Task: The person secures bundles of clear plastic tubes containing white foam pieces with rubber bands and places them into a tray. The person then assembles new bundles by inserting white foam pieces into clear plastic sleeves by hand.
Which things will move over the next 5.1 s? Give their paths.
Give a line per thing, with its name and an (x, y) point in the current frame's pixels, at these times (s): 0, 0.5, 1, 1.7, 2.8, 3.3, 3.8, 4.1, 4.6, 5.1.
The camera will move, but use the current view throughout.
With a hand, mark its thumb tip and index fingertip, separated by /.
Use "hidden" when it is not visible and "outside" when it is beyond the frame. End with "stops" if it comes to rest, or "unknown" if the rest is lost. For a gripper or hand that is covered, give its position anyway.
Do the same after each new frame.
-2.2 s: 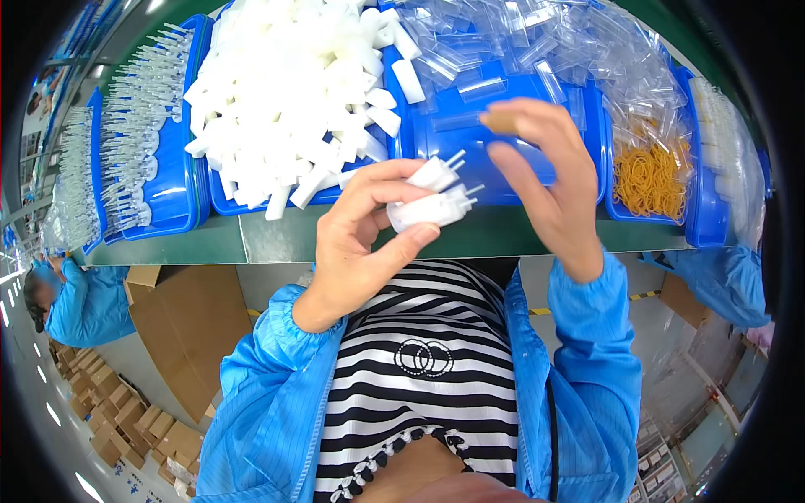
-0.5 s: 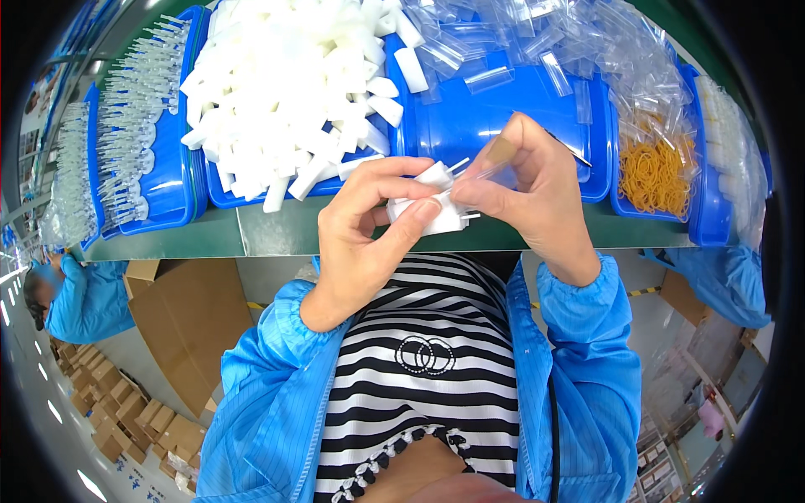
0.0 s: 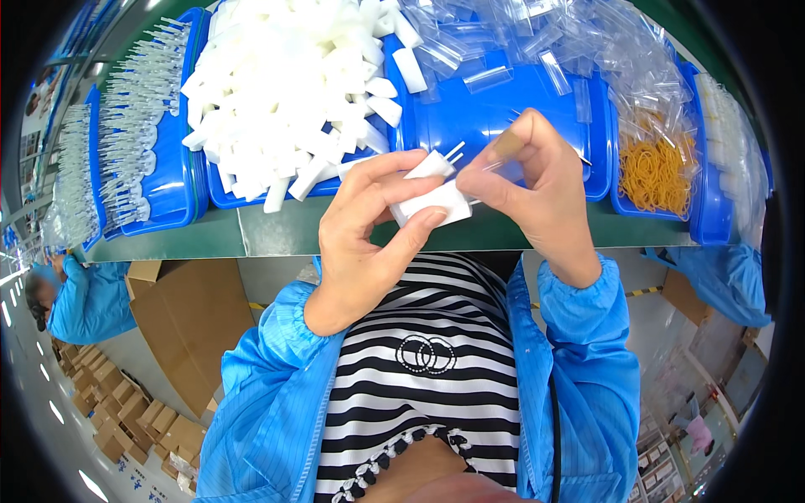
white foam wedge bundle on pronged holder: (430, 195) (425, 188) (455, 194) (434, 205) (433, 184) (428, 193) (425, 192) (431, 187) (446, 201) (425, 199)
clear plastic sleeve: (481, 180) (466, 178) (467, 202) (452, 220) (457, 195) hidden hidden hidden hidden hidden
clear plastic sleeve: (488, 78) (488, 78) (488, 78) (488, 78) (504, 139) (480, 186) (465, 180) (460, 183) (459, 213) (445, 214)
left hand: (437, 210)/(433, 178) (435, 206)/(432, 172) (425, 225)/(423, 189) (438, 230)/(442, 191) (430, 204)/(429, 171) (421, 203)/(425, 180) (427, 209)/(423, 173) (430, 218)/(433, 173) (428, 238)/(419, 196) (417, 225)/(418, 182)
right hand: (464, 171)/(505, 154) (468, 175)/(485, 156) (497, 179)/(513, 149) (474, 212)/(477, 178) (512, 135)/(532, 100) (462, 191)/(503, 151) (473, 168)/(493, 142) (477, 173)/(494, 142) (469, 207)/(485, 170) (465, 193)/(467, 161)

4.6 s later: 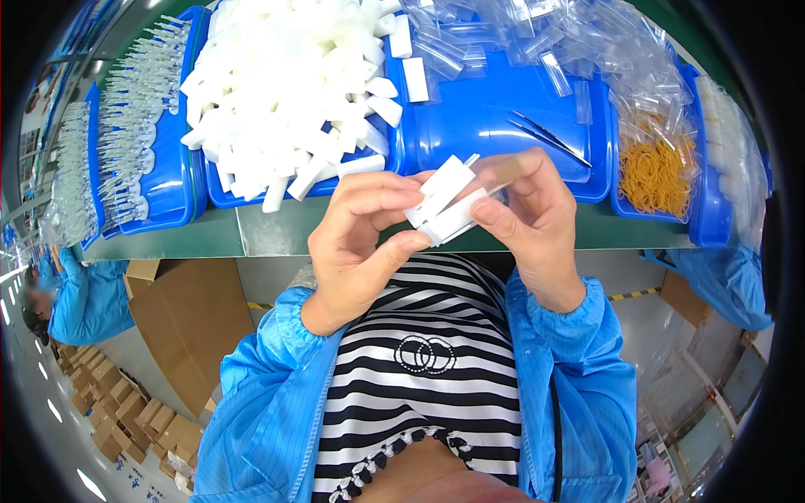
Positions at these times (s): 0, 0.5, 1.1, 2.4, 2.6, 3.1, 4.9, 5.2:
white foam wedge bundle on pronged holder: (447, 202) (426, 200) (424, 191) (421, 195) (427, 199) (430, 194) (428, 187) (425, 186)
clear plastic sleeve: (460, 215) (446, 215) (449, 201) hidden hidden hidden hidden hidden
clear plastic sleeve: hidden hidden (481, 83) (486, 201) (487, 203) (467, 191) (452, 200) hidden
clear plastic sleeve: hidden hidden hidden (497, 109) (497, 109) (497, 109) (498, 141) (485, 173)
left hand: (428, 239)/(420, 197) (418, 226)/(419, 183) (414, 213)/(414, 174) (431, 206)/(430, 184) (435, 211)/(434, 192) (436, 219)/(439, 179) (420, 206)/(421, 178) (421, 203)/(421, 177)
right hand: (470, 208)/(486, 172) (467, 194)/(469, 162) (503, 109)/(492, 74) (461, 206)/(479, 174) (461, 207)/(482, 177) (460, 189)/(469, 167) (506, 140)/(524, 94) (478, 179)/(515, 139)

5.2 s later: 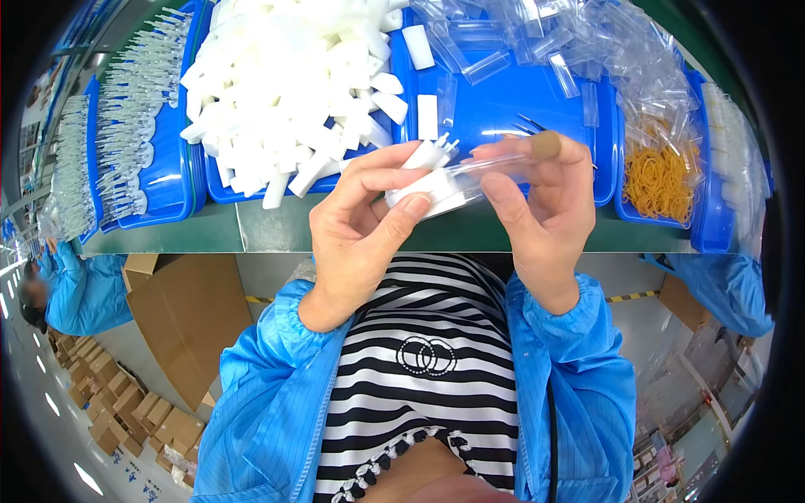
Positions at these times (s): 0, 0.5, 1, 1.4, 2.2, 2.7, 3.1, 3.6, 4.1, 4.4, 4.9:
white foam wedge bundle on pronged holder: (429, 185) (424, 199) (431, 193) (458, 204) (443, 199) (430, 188) (427, 177) (427, 189) (428, 195) (428, 185) (445, 197)
clear plastic sleeve: (491, 174) (478, 212) (472, 193) (471, 218) (464, 210) (453, 198) hidden hidden hidden hidden hidden
clear plastic sleeve: (485, 67) (485, 67) (485, 67) (485, 67) (483, 70) (504, 92) (485, 144) (482, 178) (479, 191) (467, 192) (454, 211)
left hand: (424, 202)/(425, 175) (429, 210)/(429, 191) (430, 214)/(430, 180) (431, 236)/(426, 198) (420, 221)/(425, 177) (420, 204)/(417, 173) (424, 203)/(419, 168) (424, 205)/(422, 176) (428, 211)/(426, 186) (425, 204)/(425, 170) (416, 217)/(412, 179)
right hand: (484, 180)/(522, 139) (460, 220)/(500, 187) (478, 186)/(498, 154) (494, 201)/(508, 167) (505, 98)/(491, 72) (509, 104)/(487, 64) (492, 152)/(497, 101) (473, 185)/(488, 148) (470, 193)/(485, 164) (470, 189)/(478, 161) (467, 203)/(481, 175)

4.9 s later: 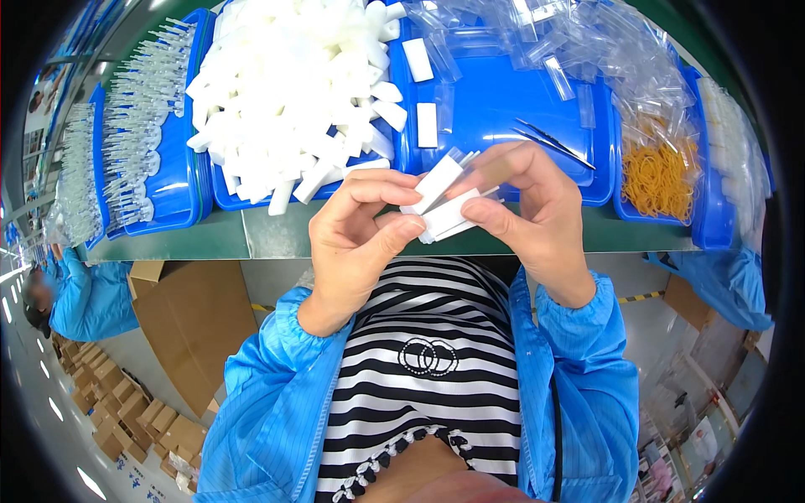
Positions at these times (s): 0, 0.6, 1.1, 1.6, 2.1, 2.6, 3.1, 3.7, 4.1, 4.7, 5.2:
white foam wedge bundle on pronged holder: (444, 201) (444, 203) (434, 218) (449, 227) (444, 221) (449, 231) (439, 219) (425, 197) (415, 200) (386, 165) (390, 161)
yellow rubber band: hidden hidden hidden hidden hidden hidden hidden hidden hidden (481, 183) (468, 171)
left hand: (417, 221)/(412, 184) (432, 207)/(447, 166) (441, 217)/(475, 211) (435, 203)/(495, 212) (441, 196)/(489, 208) (473, 226)/(501, 224) (481, 256)/(477, 237) (481, 241)/(465, 195) (476, 232)/(456, 211) (467, 173)/(437, 165) (454, 169)/(433, 159)
right hand: (465, 206)/(479, 179) (455, 237)/(464, 162) (456, 235)/(455, 172) (446, 265)/(450, 166) (448, 247)/(447, 174) (444, 256)/(448, 189) (482, 260)/(494, 176) (659, 165)/(667, 162) (689, 175)/(694, 173) (513, 190)/(519, 177) (525, 164)/(523, 152)

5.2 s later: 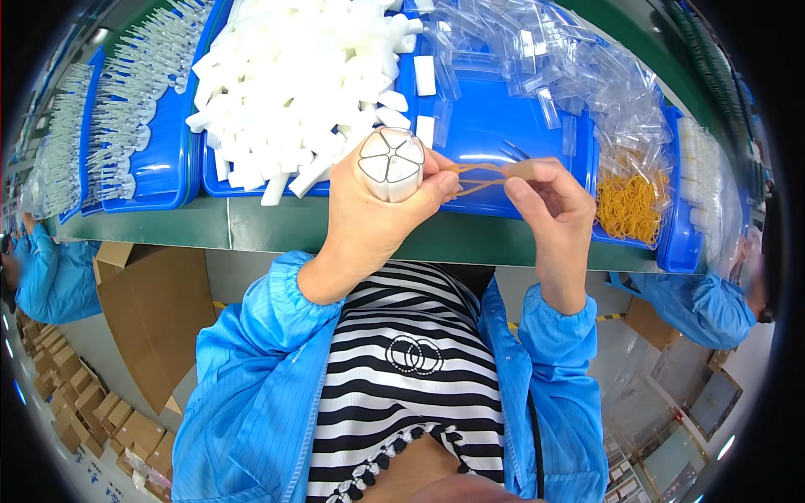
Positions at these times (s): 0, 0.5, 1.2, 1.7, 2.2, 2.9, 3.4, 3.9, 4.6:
white foam wedge bundle on pronged holder: (391, 165) (411, 176) (468, 240) (370, 190) (449, 226) (426, 233) (457, 236) (457, 221) (469, 210)
yellow rubber band: (482, 179) (519, 161) (445, 243) (521, 165) (433, 229) (481, 266) (465, 220) (448, 217) (477, 210)
yellow rubber band: (465, 181) (478, 160) stops
left hand: (450, 179)/(432, 167) (469, 191)/(450, 170) (488, 264)/(490, 230) (454, 208)/(433, 154) (455, 226)/(449, 117) (448, 217)/(468, 214) (451, 223)/(461, 140) (471, 261)/(472, 167) (451, 238)/(457, 190)
right hand: (512, 181)/(512, 170) (531, 179)/(538, 167) (451, 284)/(459, 178) (666, 186)/(633, 132) (419, 286)/(468, 163) (452, 309)/(470, 215) (435, 252)/(460, 206) (462, 237)/(476, 177) (484, 221)/(498, 172)

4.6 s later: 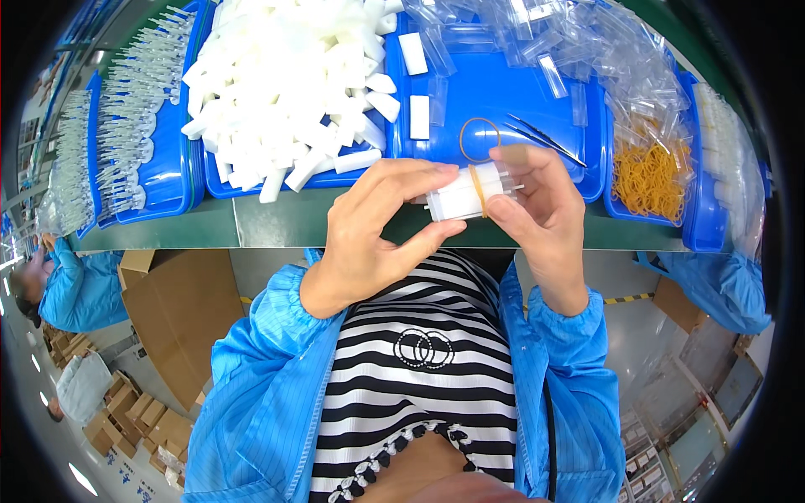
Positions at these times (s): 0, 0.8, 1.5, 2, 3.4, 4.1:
white foam wedge bundle on pronged holder: (469, 192) (466, 217) (460, 232) (455, 227) (461, 213) (458, 218)
yellow rubber band: (478, 191) (466, 205) (460, 224) (455, 219) (459, 198) (457, 210)
left hand: (453, 223)/(453, 172) (448, 264)/(443, 157) (440, 274)/(447, 179) (440, 273)/(442, 172) (450, 256)/(444, 163) (443, 258)/(460, 177)
right hand: (486, 203)/(500, 149) (465, 250)/(485, 170) (459, 259)/(478, 176) (453, 260)/(471, 170) (464, 256)/(487, 159) (473, 253)/(486, 171)

